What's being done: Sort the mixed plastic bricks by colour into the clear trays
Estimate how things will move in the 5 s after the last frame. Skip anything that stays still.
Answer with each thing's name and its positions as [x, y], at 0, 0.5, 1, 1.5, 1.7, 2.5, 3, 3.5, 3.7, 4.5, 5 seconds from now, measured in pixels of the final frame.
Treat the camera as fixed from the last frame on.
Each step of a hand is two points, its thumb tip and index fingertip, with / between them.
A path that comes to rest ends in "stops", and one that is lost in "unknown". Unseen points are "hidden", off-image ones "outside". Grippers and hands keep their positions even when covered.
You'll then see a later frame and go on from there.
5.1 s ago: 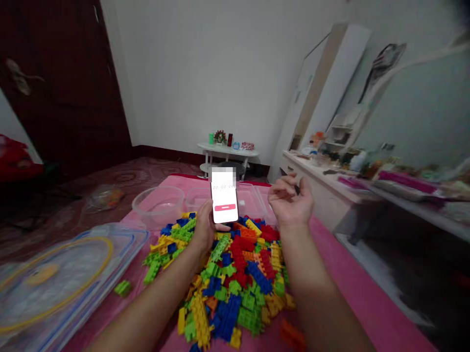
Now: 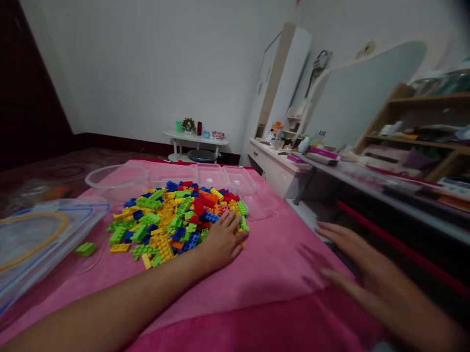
long yellow brick: hidden hidden hidden hidden hidden hidden hidden hidden hidden [212, 192] [204, 179]
left hand: [246, 246]/[249, 233] [243, 209]/[250, 200] [193, 181]/[194, 171] [192, 188]/[197, 186] [190, 182]/[195, 183] [191, 191]/[187, 194] [195, 193]/[197, 185] [193, 189]/[196, 190] [190, 184]/[191, 190] [190, 189]/[193, 188] [189, 190]/[193, 190]
right hand: [327, 267]/[320, 232] [244, 202]/[240, 190] [200, 213]/[199, 190] [197, 203]/[196, 203] [203, 188]/[201, 193] [208, 192]/[200, 192] [210, 193]/[206, 189] [208, 196]/[207, 193] [207, 193]/[206, 192] [212, 190]/[208, 185] [215, 175]/[219, 169]

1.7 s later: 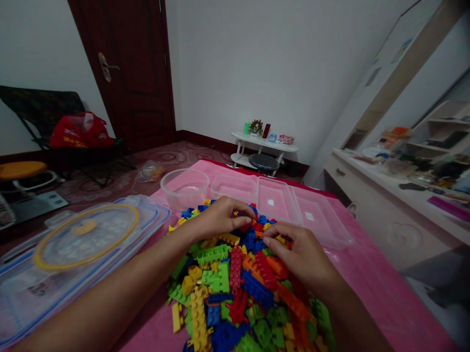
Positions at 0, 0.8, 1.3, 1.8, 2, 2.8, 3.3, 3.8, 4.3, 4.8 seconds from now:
long yellow brick: hidden hidden hidden hidden hidden [272, 229] [266, 207] [273, 203] stops
bunch of green bricks: hidden hidden hidden hidden hidden hidden hidden hidden [201, 227] [221, 226]
left hand: [251, 221]/[257, 220] [249, 231]/[242, 231] [253, 231]/[256, 217] [252, 225]/[254, 224] [249, 217]/[248, 224] [247, 222]/[250, 220] [246, 223]/[250, 222] [216, 212]/[226, 206] [211, 208]/[218, 207] [207, 240]/[220, 224]
right hand: [268, 238]/[263, 243] [273, 243]/[260, 234] [273, 239]/[268, 229] [270, 242]/[269, 235] [270, 240]/[268, 235] [278, 236]/[272, 223] [289, 219]/[294, 205] [281, 227]/[277, 218] [273, 232]/[267, 225] [270, 237]/[262, 231]

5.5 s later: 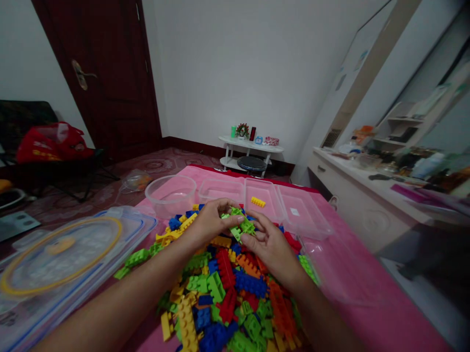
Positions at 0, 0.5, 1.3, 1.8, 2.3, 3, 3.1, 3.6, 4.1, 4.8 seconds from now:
bunch of green bricks: [239, 223] [248, 229] [302, 207] stops
bunch of yellow bricks: hidden hidden hidden hidden [239, 217] [251, 239] [259, 233] [273, 208] stops
left hand: [247, 220]/[242, 211] [251, 227]/[251, 218] [236, 236]/[243, 228] [221, 246]/[230, 240] [243, 220]/[248, 218] [255, 236]/[256, 221] [252, 232]/[253, 214] [254, 259]/[263, 245] [248, 254]/[256, 248] [226, 222]/[224, 224]
right hand: [242, 235]/[244, 212] [243, 235]/[243, 223] [290, 235]/[284, 229] [284, 261]/[280, 253] [273, 229]/[272, 228] [253, 236]/[252, 229] [261, 230]/[262, 224] [286, 228]/[281, 223] [286, 251]/[281, 243] [275, 243]/[264, 239]

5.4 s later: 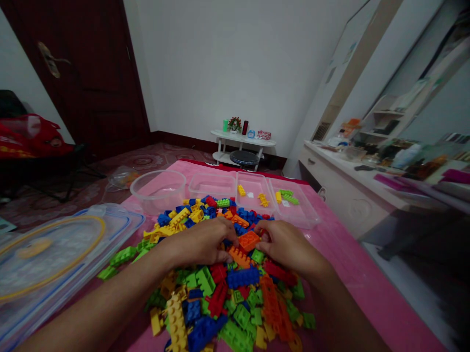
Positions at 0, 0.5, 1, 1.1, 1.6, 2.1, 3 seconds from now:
wide orange brick: [249, 241] [249, 239] [252, 240] [277, 230] [306, 246] stops
bunch of orange bricks: hidden hidden hidden hidden hidden [254, 219] [314, 226]
left hand: [230, 260]/[239, 249] [213, 224]/[218, 226] [235, 240]/[243, 222] [237, 248]/[243, 227] [232, 260]/[241, 240] [226, 234]/[234, 231] [226, 208]/[225, 199]
right hand: [258, 244]/[254, 234] [280, 272]/[275, 254] [260, 246]/[250, 230] [278, 235]/[273, 222] [261, 224]/[250, 212] [259, 224]/[250, 210] [311, 219]/[316, 217]

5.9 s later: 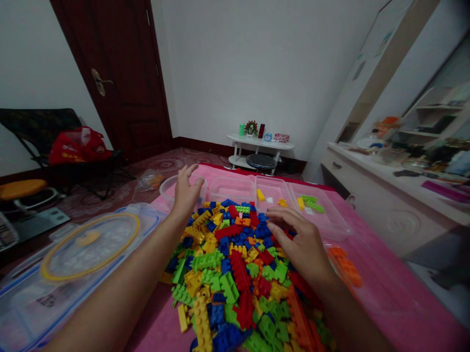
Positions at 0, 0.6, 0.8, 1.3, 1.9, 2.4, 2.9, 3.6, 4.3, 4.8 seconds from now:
small yellow brick: [300, 203] [300, 203] [300, 203] [300, 203] [300, 203] [300, 203] [300, 203] [300, 203] [298, 199] [302, 194]
bunch of yellow bricks: hidden hidden [219, 218] [231, 203] [262, 221] [283, 216] [278, 211] [273, 205] stops
long yellow brick: hidden hidden hidden hidden hidden [244, 233] [251, 234] [253, 240] [260, 203] [260, 203]
right hand: [272, 224]/[265, 217] [271, 227]/[264, 225] [269, 228]/[261, 227] [266, 229]/[259, 224] [256, 236]/[254, 212] [274, 218]/[273, 207] [261, 219]/[260, 210] [262, 250]/[260, 247] [298, 202]/[293, 197] [290, 194]/[293, 193]

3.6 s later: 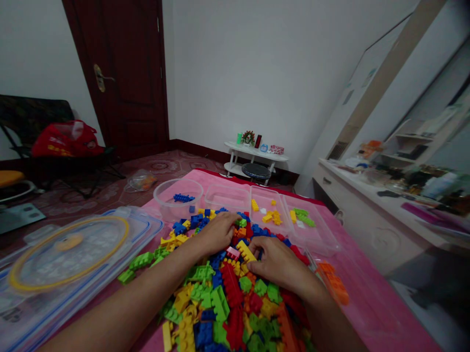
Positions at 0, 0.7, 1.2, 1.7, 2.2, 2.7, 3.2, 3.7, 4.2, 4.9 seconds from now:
small yellow brick: [293, 216] [291, 212] [295, 207] [298, 202] hidden hidden hidden hidden hidden hidden
long yellow brick: [246, 252] [255, 214] stops
narrow green brick: [242, 223] [240, 222] [239, 223] [238, 222] [237, 222] [237, 220] [249, 234] stops
wide green brick: hidden [313, 288] [313, 288] [313, 288] [292, 273] [272, 259] [252, 245] stops
left hand: [233, 228]/[242, 219] [234, 227]/[240, 219] [233, 228]/[239, 223] [235, 230]/[238, 222] [236, 229]/[239, 218] [236, 228]/[241, 218] [245, 236]/[252, 216] [247, 241]/[255, 231] stops
right hand: [254, 264]/[252, 260] [291, 215]/[286, 209] [283, 207]/[286, 205] [289, 202]/[290, 200] [313, 285]/[300, 266] [312, 271]/[307, 275] [249, 236]/[250, 224] [250, 238]/[251, 236] stops

